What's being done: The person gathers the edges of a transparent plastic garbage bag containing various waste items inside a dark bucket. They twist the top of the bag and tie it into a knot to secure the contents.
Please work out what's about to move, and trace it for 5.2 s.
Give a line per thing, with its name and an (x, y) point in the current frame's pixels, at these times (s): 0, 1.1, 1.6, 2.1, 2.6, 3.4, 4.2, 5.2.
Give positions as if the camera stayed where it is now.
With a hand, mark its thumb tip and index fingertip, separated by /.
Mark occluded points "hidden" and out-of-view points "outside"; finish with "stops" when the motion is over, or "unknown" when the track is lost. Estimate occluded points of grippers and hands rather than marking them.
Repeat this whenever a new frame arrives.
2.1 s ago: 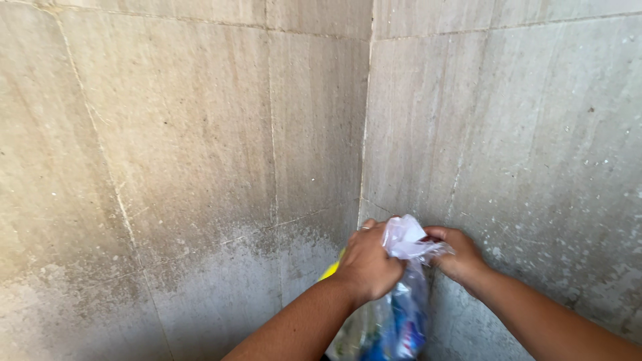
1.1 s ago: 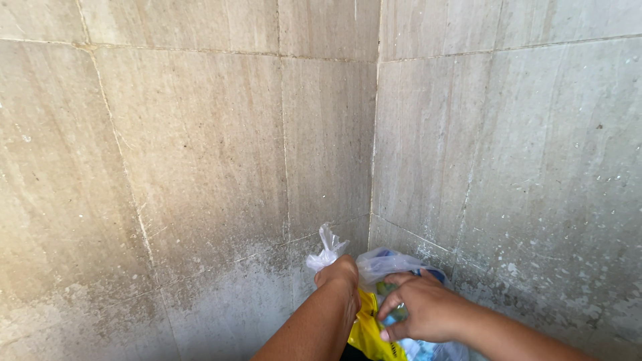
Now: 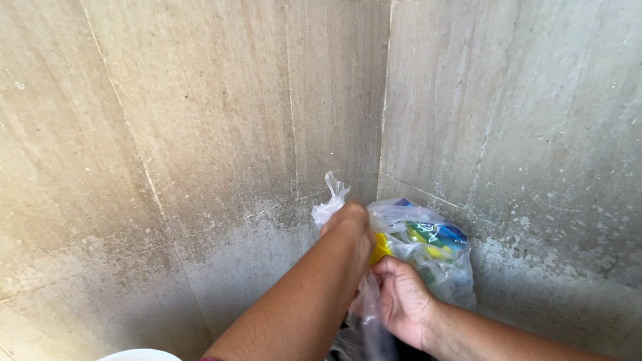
transparent plastic garbage bag with waste: (413, 256) (371, 292) (349, 278) (359, 281) (432, 287) (426, 273) (388, 272) (463, 296)
left hand: (353, 197)/(351, 207) (358, 231)/(339, 201) (329, 238)/(336, 207) (347, 239)/(350, 218) (434, 268)/(445, 243) (438, 246)/(434, 231) (370, 240)/(363, 216) (460, 296)/(488, 270)
right hand: (375, 264)/(357, 272) (393, 275)/(383, 259) (408, 291)/(386, 281) (431, 264)/(418, 261) (453, 239)/(452, 242) (469, 230)/(464, 247) (428, 242)/(437, 248) (445, 221)/(443, 218)

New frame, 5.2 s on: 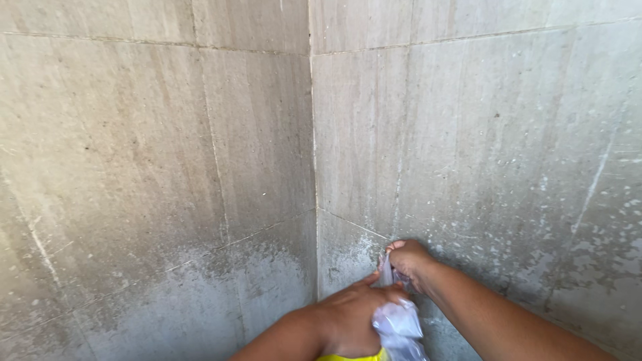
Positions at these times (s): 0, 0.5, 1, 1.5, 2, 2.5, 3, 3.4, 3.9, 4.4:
transparent plastic garbage bag with waste: (396, 339) (396, 347) (348, 348) (316, 307) (295, 305) (320, 304) (315, 337) (300, 339) (292, 343) (324, 341)
left hand: (384, 343)/(410, 312) (369, 355)/(394, 335) (327, 325)/(348, 294) (276, 265)/(248, 263) (250, 268)/(251, 281) (292, 267)/(273, 282) (317, 294)/(299, 274) (292, 300)/(296, 268) (288, 306)/(285, 268) (299, 307)/(294, 288)
right hand: (382, 260)/(380, 257) (380, 256)/(368, 247) (375, 271)/(353, 244) (333, 281)/(346, 290) (290, 299)/(301, 319) (333, 267)/(305, 301) (326, 314)/(329, 336) (315, 333)/(324, 347) (314, 338)/(324, 356) (339, 305)/(349, 321)

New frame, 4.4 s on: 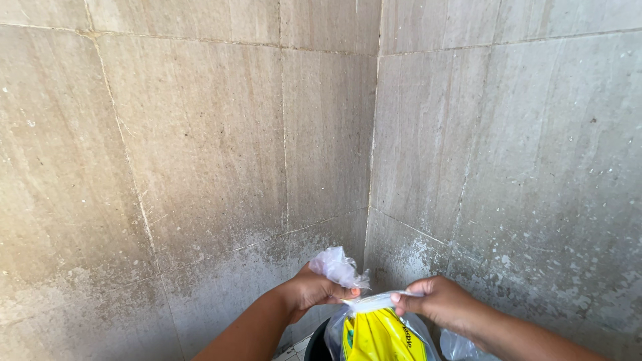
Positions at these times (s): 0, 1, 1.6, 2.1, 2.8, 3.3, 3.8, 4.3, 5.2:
transparent plastic garbage bag with waste: (379, 331) (412, 341) (416, 340) (406, 334) (382, 339) (377, 326) (393, 329) (423, 333) (405, 335)
left hand: (358, 295)/(350, 278) (418, 333)/(420, 291) (427, 316)/(423, 283) (397, 284)/(392, 284) (400, 333)/(388, 242) (381, 282)/(368, 260) (391, 304)/(389, 275) (407, 318)/(416, 279) (377, 307)/(395, 282)
right hand: (395, 299)/(403, 316) (426, 300)/(417, 295) (417, 275)/(403, 272) (403, 303)/(393, 283) (383, 296)/(381, 287) (404, 269)/(398, 261) (404, 256)/(403, 250) (417, 269)/(418, 263) (401, 262)/(401, 255)

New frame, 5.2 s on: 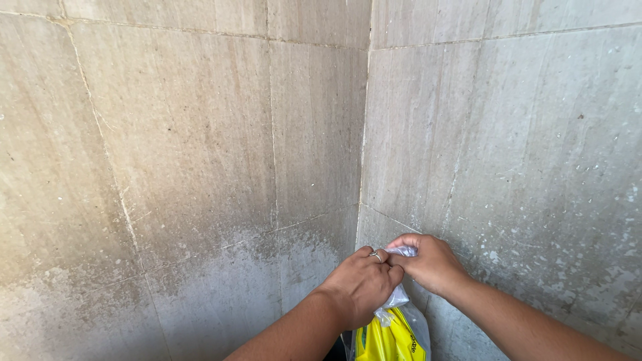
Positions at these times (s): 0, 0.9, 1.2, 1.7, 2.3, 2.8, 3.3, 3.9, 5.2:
transparent plastic garbage bag with waste: (393, 331) (363, 299) (362, 303) (369, 307) (379, 321) (385, 321) (383, 321) (402, 305) (400, 300)
left hand: (365, 303)/(384, 278) (357, 240)/(349, 244) (358, 232)/(346, 245) (384, 266)/(364, 264) (364, 302)/(361, 290) (370, 293)/(358, 265) (354, 265)/(366, 276) (353, 266)/(350, 265) (393, 270)/(362, 290)
right hand: (390, 257)/(391, 251) (350, 270)/(367, 282) (363, 287)/(377, 283) (386, 273)/(381, 276) (381, 302)/(377, 291) (383, 316)/(374, 285) (377, 302)/(365, 280) (387, 259)/(388, 265) (405, 234)/(401, 252)

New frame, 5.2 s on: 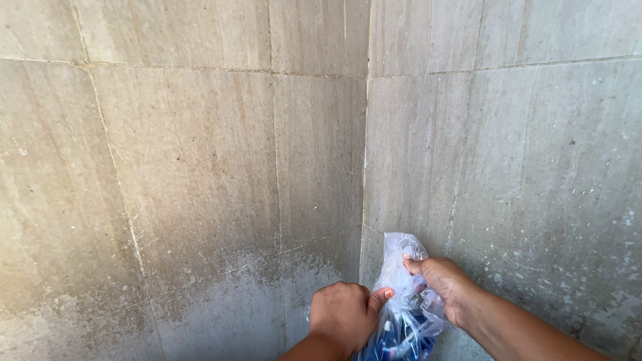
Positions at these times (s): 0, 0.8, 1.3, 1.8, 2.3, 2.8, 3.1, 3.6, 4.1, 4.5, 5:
transparent plastic garbage bag with waste: (401, 323) (377, 336) (374, 324) (381, 334) (396, 359) (420, 346) (416, 346) (389, 344) (370, 350) (376, 338) (375, 334)
left hand: (392, 293)/(363, 313) (384, 328)/(350, 298) (367, 299)/(341, 286) (373, 317)/(361, 305) (384, 323)/(385, 316) (392, 318)/(402, 302) (389, 323)/(395, 311) (368, 319)/(361, 313) (374, 312)/(364, 314) (380, 303)/(374, 311) (370, 306)/(373, 301)
right hand: (404, 257)/(401, 274) (394, 307)/(402, 300) (389, 303)/(390, 301) (388, 310)/(388, 305) (400, 297)/(393, 287) (415, 295)/(414, 288) (405, 301)/(408, 293) (385, 316)/(385, 311) (364, 339)/(390, 330) (385, 316)/(394, 318) (392, 305)/(389, 311)

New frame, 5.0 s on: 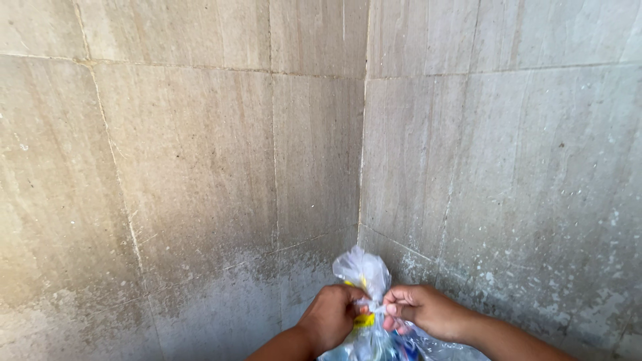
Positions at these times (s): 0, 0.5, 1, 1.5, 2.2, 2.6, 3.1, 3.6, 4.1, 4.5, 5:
transparent plastic garbage bag with waste: (371, 336) (392, 325) (405, 331) (401, 337) (397, 327) (400, 328) (416, 338) (382, 346) (374, 352) (371, 345) (366, 334)
left hand: (367, 308)/(370, 303) (362, 311)/(379, 305) (404, 311)/(385, 319) (388, 314)/(377, 324) (385, 303)/(378, 300) (385, 303)/(385, 290) (410, 306)/(423, 297) (389, 307)/(391, 294) (379, 324)/(367, 300) (377, 332)/(358, 308) (361, 290)/(335, 299)
right hand: (388, 307)/(385, 313) (403, 278)/(402, 288) (409, 287)/(401, 282) (391, 309)/(391, 296) (407, 290)/(406, 288) (424, 285)/(414, 269) (407, 284)/(404, 274) (404, 264)/(406, 241) (372, 281)/(378, 282) (375, 282)/(374, 275) (369, 310)/(373, 308)

